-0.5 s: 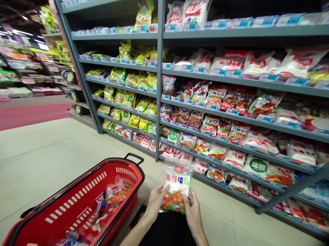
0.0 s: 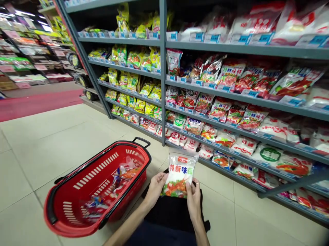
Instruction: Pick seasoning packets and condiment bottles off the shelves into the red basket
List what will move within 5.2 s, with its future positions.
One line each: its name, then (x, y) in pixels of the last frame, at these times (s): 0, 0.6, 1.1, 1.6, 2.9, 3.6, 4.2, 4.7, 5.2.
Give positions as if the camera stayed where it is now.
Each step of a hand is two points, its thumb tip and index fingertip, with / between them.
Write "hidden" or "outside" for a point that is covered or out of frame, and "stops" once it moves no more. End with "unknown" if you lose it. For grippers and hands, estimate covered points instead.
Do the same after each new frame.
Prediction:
white seasoning packet with clear top and food picture: (180, 175) (181, 141) (175, 118) (170, 116) (170, 116) (169, 119) stops
orange-topped seasoning packet: (129, 174) (129, 174) (129, 174) (129, 174) (129, 174) (129, 174) (129, 174) (131, 146) (163, 128)
left hand: (167, 174)/(168, 179) (175, 139)/(172, 140) (172, 117)/(170, 114) (171, 120)/(169, 116) (172, 121)/(173, 118) (120, 162)/(120, 163) (126, 181)/(123, 173) (131, 141)/(123, 146) (133, 107)/(144, 115)
right hand: (188, 183)/(190, 180) (183, 150)/(188, 148) (175, 120)/(178, 119) (171, 120)/(172, 118) (172, 116)/(172, 114) (166, 127)/(167, 125) unknown

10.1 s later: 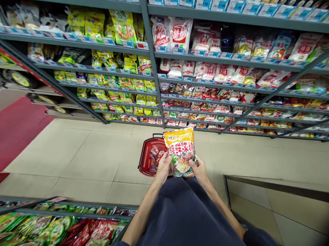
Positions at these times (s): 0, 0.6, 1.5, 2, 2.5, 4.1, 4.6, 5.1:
orange-topped seasoning packet: (181, 152) (187, 147) (185, 155) (189, 158) (189, 146) (179, 89) stops
left hand: (172, 156)/(173, 152) (183, 165)/(182, 158) (177, 175)/(173, 178) (176, 171)/(173, 177) (181, 163)/(182, 157) (177, 93)/(175, 91) (178, 92)/(175, 90) unknown
right hand: (188, 162)/(187, 157) (193, 157)/(192, 153) (193, 171)/(190, 161) (194, 173)/(192, 165) (191, 162)/(192, 155) (178, 95)/(181, 90) (179, 91)/(182, 88) (179, 90)/(179, 88)

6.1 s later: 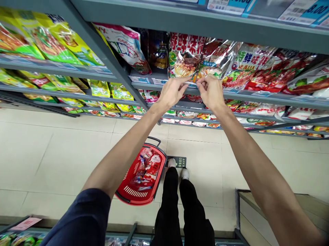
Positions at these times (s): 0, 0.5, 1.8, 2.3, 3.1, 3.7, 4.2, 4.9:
cream and red spouted MSG pouch: (153, 166) (153, 166) hidden (141, 162) outside hidden hidden hidden
left hand: (188, 85)/(190, 79) (186, 82)/(183, 82) unknown
right hand: (195, 81)/(196, 84) (196, 81)/(196, 84) (187, 200)/(191, 190) (185, 197)/(189, 190) outside unknown

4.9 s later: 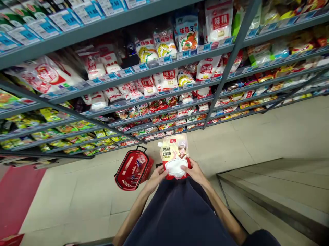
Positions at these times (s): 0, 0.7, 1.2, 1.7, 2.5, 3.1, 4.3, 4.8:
cream and red spouted MSG pouch: (175, 158) (184, 161) (184, 160) (182, 162) (146, 213) (105, 245) outside outside
left hand: (168, 169)/(170, 163) (180, 174)/(180, 167) (177, 173)/(181, 166) (177, 181)/(179, 170) outside/(146, 223) outside outside outside
right hand: (181, 167)/(181, 160) (190, 171)/(189, 163) (188, 170)/(189, 163) (190, 174)/(189, 164) (155, 225)/(158, 205) outside/(120, 239) outside outside

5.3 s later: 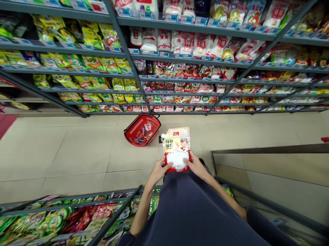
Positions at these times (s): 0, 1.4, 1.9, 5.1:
cream and red spouted MSG pouch: (177, 150) (254, 124) (254, 109) (231, 73)
left hand: (173, 163)/(173, 158) (255, 134)/(247, 134) (249, 114)/(243, 117) (229, 78)/(224, 78)

